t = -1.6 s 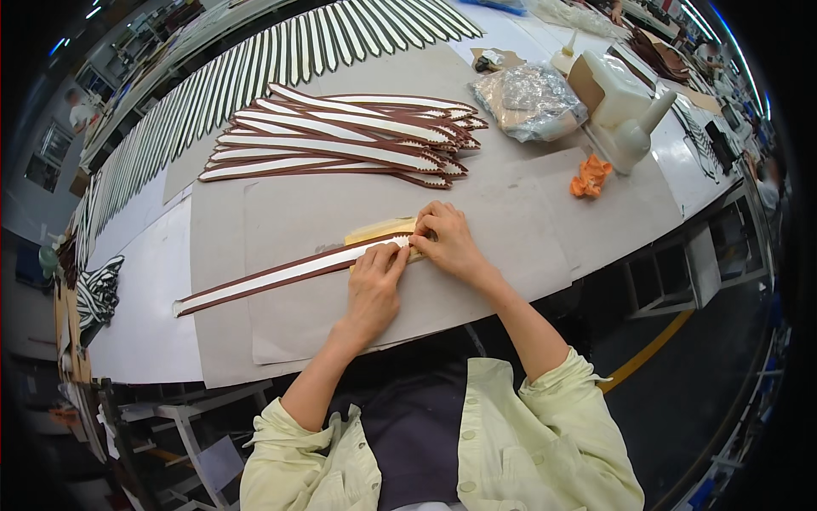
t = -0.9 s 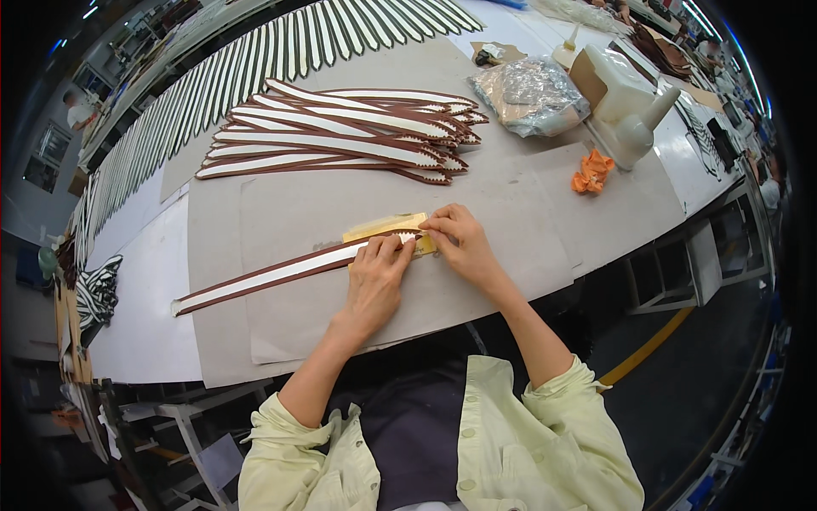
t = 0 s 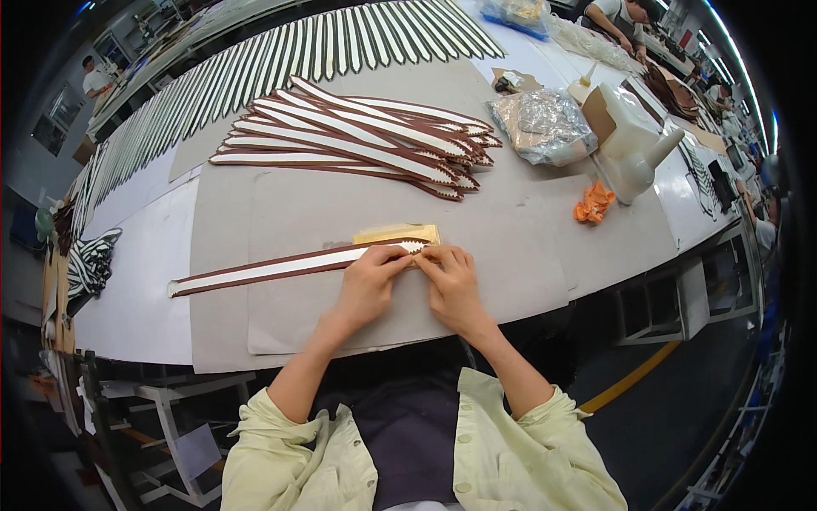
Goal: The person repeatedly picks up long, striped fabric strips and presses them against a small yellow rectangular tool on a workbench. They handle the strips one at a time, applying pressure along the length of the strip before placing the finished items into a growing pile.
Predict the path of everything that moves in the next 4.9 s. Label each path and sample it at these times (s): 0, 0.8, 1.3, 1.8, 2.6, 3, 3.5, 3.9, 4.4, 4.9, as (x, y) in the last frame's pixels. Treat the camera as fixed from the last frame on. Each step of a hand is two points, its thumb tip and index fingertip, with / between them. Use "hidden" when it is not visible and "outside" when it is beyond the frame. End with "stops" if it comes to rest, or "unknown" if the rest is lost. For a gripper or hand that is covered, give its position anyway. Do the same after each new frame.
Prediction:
brown-edged white strip: (296, 266) (355, 35) (274, 272) (292, 262) (302, 259) (308, 256) (309, 255) (308, 259) (305, 268) (300, 264)
left hand: (389, 274)/(406, 253) (344, 128)/(330, 105) (171, 248)/(140, 258) (403, 241)/(400, 232) (401, 242)/(399, 236) (401, 242)/(400, 237) (402, 245)/(401, 238) (396, 268)/(397, 236) (387, 262)/(396, 241) (367, 262)/(384, 246)
right hand: (432, 275)/(424, 259) (357, 279)/(362, 245) (400, 259)/(400, 261) (428, 247)/(427, 240) (434, 276)/(430, 257) (430, 284)/(424, 258) (427, 285)/(425, 256) (428, 278)/(427, 252) stops

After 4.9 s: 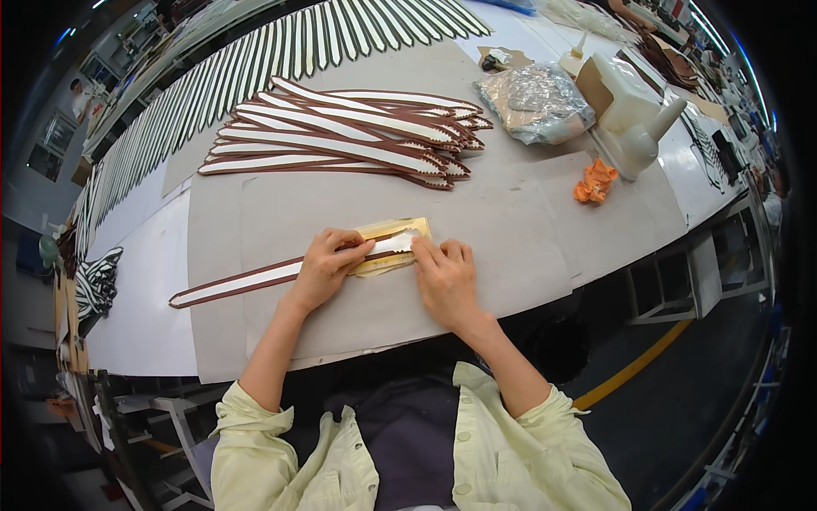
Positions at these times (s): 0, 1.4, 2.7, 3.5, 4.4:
left hand: (358, 261)/(373, 244) (396, 243)/(404, 232) (382, 252)/(392, 233) (385, 258)/(395, 236) (380, 287)/(391, 254)
right hand: (423, 267)/(418, 244) (421, 266)/(414, 246) (417, 270)/(411, 250) (414, 268)/(407, 252) (407, 245)/(411, 242)

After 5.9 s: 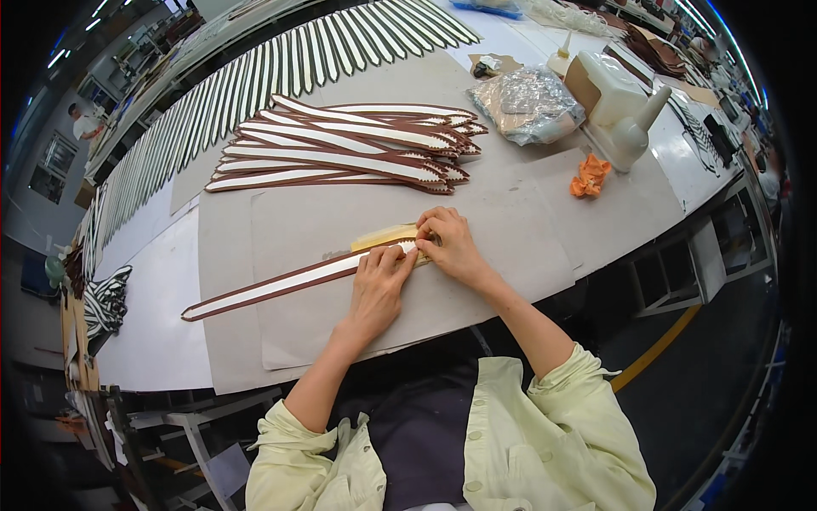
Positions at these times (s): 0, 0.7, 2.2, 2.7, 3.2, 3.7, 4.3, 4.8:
brown-edged white strip: (301, 277) (304, 278) (268, 288) (271, 199) (355, 110) hidden hidden hidden
bundle of brown-edged white strips: (350, 147) (350, 147) (350, 147) (350, 147) (350, 147) (343, 152) (331, 150) (359, 210)
left hand: (393, 282)/(415, 250) (395, 277)/(418, 248) (317, 283)/(311, 273) (206, 222)/(205, 202) (361, 203)/(369, 205) (385, 177)/(400, 194) (404, 183)/(416, 179) (294, 235)/(330, 196)
right hand: (421, 242)/(425, 240) (441, 263)/(426, 244) (397, 255)/(391, 245) (399, 200)/(392, 188) (419, 113)/(423, 113) (401, 118)/(425, 128) (397, 173)/(401, 145) (391, 280)/(394, 230)

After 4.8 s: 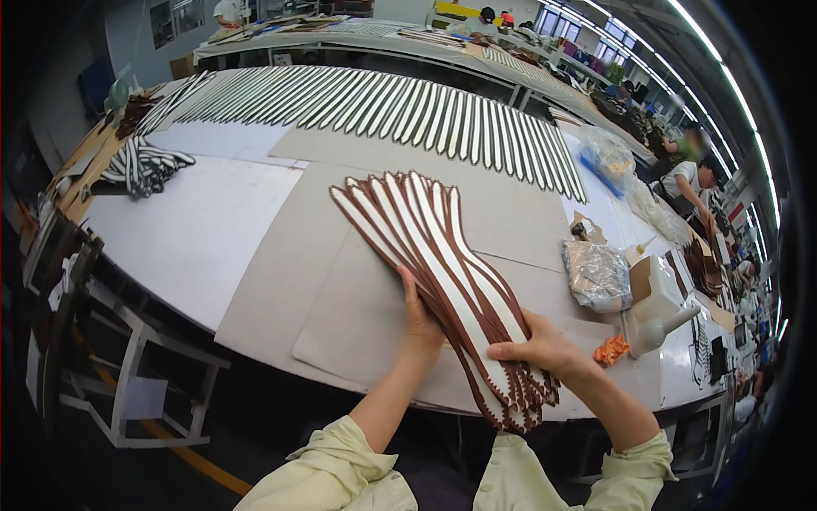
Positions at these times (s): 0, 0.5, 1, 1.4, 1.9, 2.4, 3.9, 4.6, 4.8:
bundle of brown-edged white strips: (447, 281) (361, 346) (279, 303) (208, 210) (94, 190) (83, 140) (108, 222) stops
left hand: (398, 267)/(436, 257) (268, 304)/(329, 253) (176, 291)/(203, 242) (145, 230)/(174, 188) (66, 216)/(94, 180) (50, 154)/(66, 127) (129, 225)/(107, 244) stops
right hand: (485, 351)/(487, 316) (396, 452)/(400, 379) (362, 427)/(364, 351) (302, 290)/(310, 258) (105, 264)/(145, 232) (71, 176)/(107, 158) (126, 206)/(121, 198) (132, 193)/(129, 190) (136, 185)/(133, 183)

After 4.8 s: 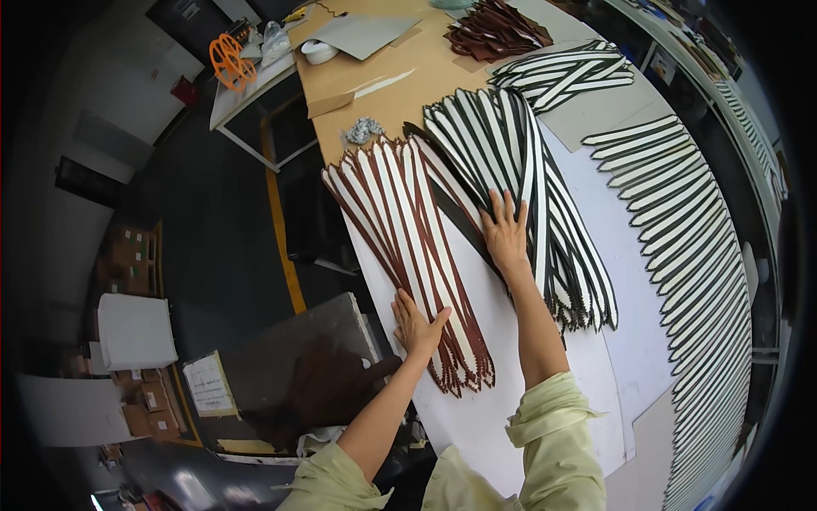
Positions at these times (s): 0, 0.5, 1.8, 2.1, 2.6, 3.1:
brown-edged white strip: (467, 204) (467, 204) (472, 225) (472, 215) (430, 251) hidden
left hand: (451, 310)/(398, 290) (474, 314)/(426, 287) (464, 359)/(436, 336) (465, 359)/(440, 335) (463, 351)/(449, 330) (403, 476)/(417, 464)
right hand: (486, 224)/(482, 209) (476, 293)/(489, 274) (495, 250)/(496, 241) (496, 246)/(497, 239) (458, 291)/(455, 268) (441, 312)/(450, 280)

